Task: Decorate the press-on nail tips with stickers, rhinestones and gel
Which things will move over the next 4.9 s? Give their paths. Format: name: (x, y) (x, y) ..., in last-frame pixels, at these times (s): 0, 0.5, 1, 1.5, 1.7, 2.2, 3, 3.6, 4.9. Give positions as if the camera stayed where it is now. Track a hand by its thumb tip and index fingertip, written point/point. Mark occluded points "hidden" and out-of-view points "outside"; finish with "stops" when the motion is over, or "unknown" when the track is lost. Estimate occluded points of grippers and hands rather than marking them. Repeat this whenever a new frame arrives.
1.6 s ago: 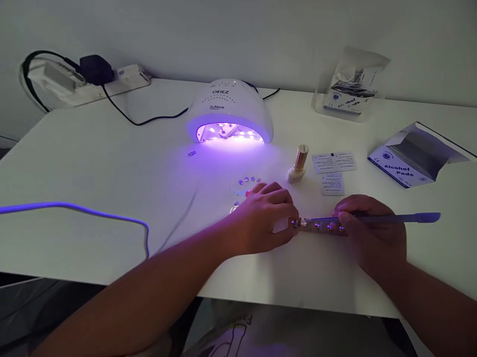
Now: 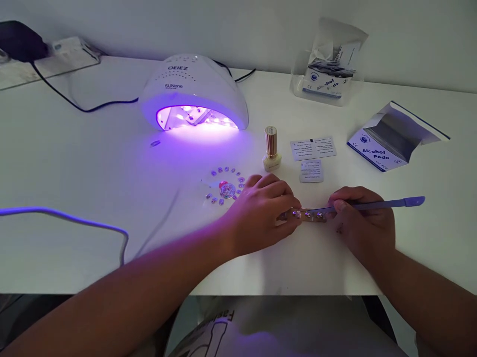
blue tweezers: (367, 206) (367, 206) (369, 206) (370, 207) (369, 206) (366, 204) (382, 200) (320, 204) (341, 246)
left hand: (298, 214)/(300, 212) (298, 214)/(299, 212) (299, 214)/(299, 213) (297, 214)/(299, 209) (297, 213)/(298, 212) (298, 213)/(301, 214) (297, 219)/(300, 207) (202, 222)/(217, 214) (199, 235)/(210, 221)
right hand: (330, 200)/(333, 199) (330, 201)/(331, 200) (330, 202)/(330, 201) (332, 204)/(332, 202) (332, 204)/(331, 203) (331, 202)/(332, 200) (354, 192)/(356, 191) (286, 197)/(289, 199) (306, 202)/(294, 196)

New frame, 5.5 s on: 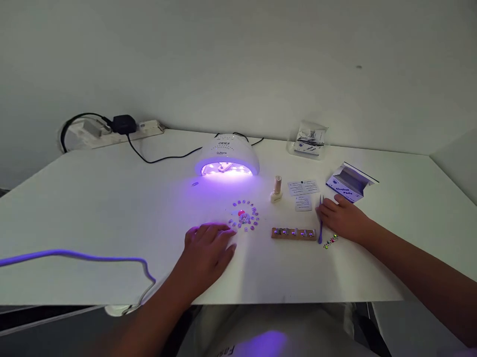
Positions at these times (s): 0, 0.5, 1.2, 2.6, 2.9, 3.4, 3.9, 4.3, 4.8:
white alcohol pad sachet: (303, 202) (302, 202) (318, 162) hidden hidden hidden hidden hidden hidden
white alcohol pad sachet: (296, 188) (296, 188) (296, 188) (296, 188) (296, 188) (296, 192) (276, 239) (270, 236) (263, 231)
white alcohol pad sachet: (311, 187) (311, 187) (311, 187) (311, 187) (311, 187) (306, 191) (289, 237) hidden hidden
left hand: (229, 247)/(235, 236) (228, 243)/(232, 234) (228, 244)/(232, 236) (225, 246)/(232, 240) (227, 246)/(234, 239) (228, 245)/(233, 239) (283, 238)/(289, 240) (286, 239)/(284, 253) (264, 221)/(268, 233)
right hand: (327, 214)/(321, 217) (303, 202)/(308, 196) (325, 160)/(327, 162) (311, 178)/(308, 173) (304, 202)/(301, 189) (305, 193)/(307, 195) (288, 241)/(299, 246) (290, 238)/(296, 251) (318, 228)/(334, 243)

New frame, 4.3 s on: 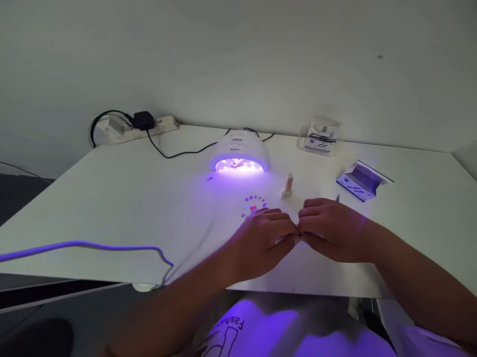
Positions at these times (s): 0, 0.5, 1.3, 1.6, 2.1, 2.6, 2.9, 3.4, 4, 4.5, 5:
white alcohol pad sachet: (284, 232) (278, 227) (292, 199) (311, 221) (309, 227) (316, 226) (311, 237) (311, 240) (337, 220) (342, 209) (339, 198)
left hand: (298, 235)/(296, 248) (277, 218)/(281, 229) (281, 193)/(279, 200) (302, 215)/(298, 224) (298, 222)/(300, 230) (301, 229)/(301, 233) (300, 230)/(296, 240) (296, 239)/(285, 239) (271, 199)/(264, 215) (318, 136)/(309, 147) (319, 131)/(318, 132)
right hand: (302, 234)/(308, 247) (330, 227)/(346, 242) (320, 193)/(316, 188) (312, 223)/(307, 215) (309, 222)/(314, 230) (311, 218)/(317, 229) (304, 231)/(314, 243) (304, 236)/(320, 248) (339, 221)/(333, 222) (342, 204)/(340, 214) (341, 193)/(340, 205)

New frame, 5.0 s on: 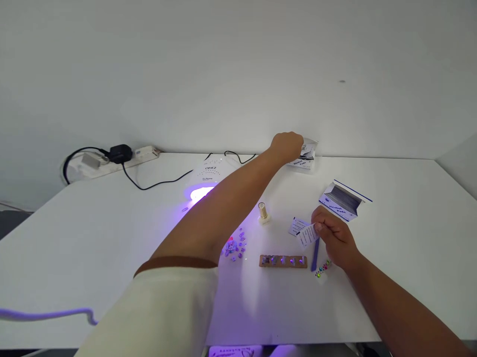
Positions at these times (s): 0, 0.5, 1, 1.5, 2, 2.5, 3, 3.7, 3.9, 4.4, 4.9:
white alcohol pad sachet: (308, 235) (309, 266) (286, 286) (275, 296) (273, 320) (308, 295) (314, 249) (308, 232) (300, 244) (279, 295) (271, 298)
left hand: (297, 152)/(296, 153) (282, 264)/(304, 265) (274, 278)/(283, 287) (271, 282)/(269, 296) (263, 298)/(248, 314) (236, 254)/(222, 274) (290, 152)/(287, 161) (297, 143)/(293, 146) (284, 178)/(280, 182) (262, 301)/(267, 303) (257, 302)/(261, 307)
right hand: (315, 224)/(315, 236) (301, 236)/(305, 252) (290, 277)/(286, 264) (280, 286)/(283, 295) (276, 297)/(282, 325) (323, 295)/(314, 306) (325, 244)/(320, 247) (315, 232)/(310, 234) (312, 243)/(306, 242) (296, 291)/(283, 296) (289, 292)/(272, 293)

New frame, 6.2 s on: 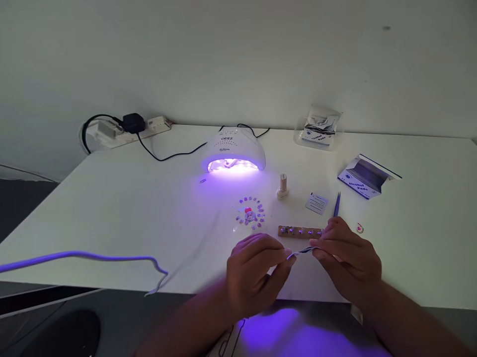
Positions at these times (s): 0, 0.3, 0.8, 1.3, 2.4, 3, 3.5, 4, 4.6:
white alcohol pad sachet: (304, 251) (303, 254) (303, 259) (300, 260) (304, 247) (321, 184) stops
small white alcohol wipe: hidden hidden hidden hidden (273, 256) (281, 227) (283, 231) stops
left hand: (289, 254)/(291, 264) (290, 257)/(294, 265) (285, 265)/(301, 262) (286, 259)/(297, 259) (273, 259)/(280, 261) (280, 227)/(280, 231) (283, 230)/(286, 234) (283, 231)/(288, 235) (282, 227)/(288, 231)
right hand: (314, 247)/(303, 249) (313, 249)/(303, 249) (308, 259)/(302, 259) (305, 262)/(303, 260) (316, 242)/(317, 246) (336, 197)/(339, 184) (291, 281)/(287, 259) (281, 269)/(280, 241) (282, 267)/(282, 237)

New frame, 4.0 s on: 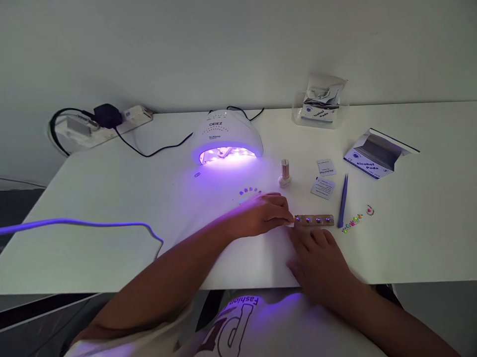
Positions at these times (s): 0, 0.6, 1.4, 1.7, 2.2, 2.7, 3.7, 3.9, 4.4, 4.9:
small white alcohol wipe: (290, 223) (288, 221) (288, 221) (288, 220) (275, 208) (301, 225) (300, 223) (299, 221) (309, 221) (309, 222)
left hand: (289, 221)/(295, 224) (288, 216)/(294, 220) (287, 217)/(292, 222) (287, 216)/(292, 220) (283, 207)/(287, 212) (302, 222)/(304, 225) (302, 221)/(304, 223) (301, 217)/(302, 220) (308, 216)/(311, 220) (311, 220)/(314, 222)
right hand: (290, 258)/(287, 230) (290, 255)/(288, 226) (289, 256)/(288, 227) (289, 257)/(288, 226) (295, 261)/(290, 233) (299, 259)/(297, 229) (293, 256)/(294, 227) (294, 255)/(295, 225) (304, 267)/(305, 236) (299, 255)/(302, 223)

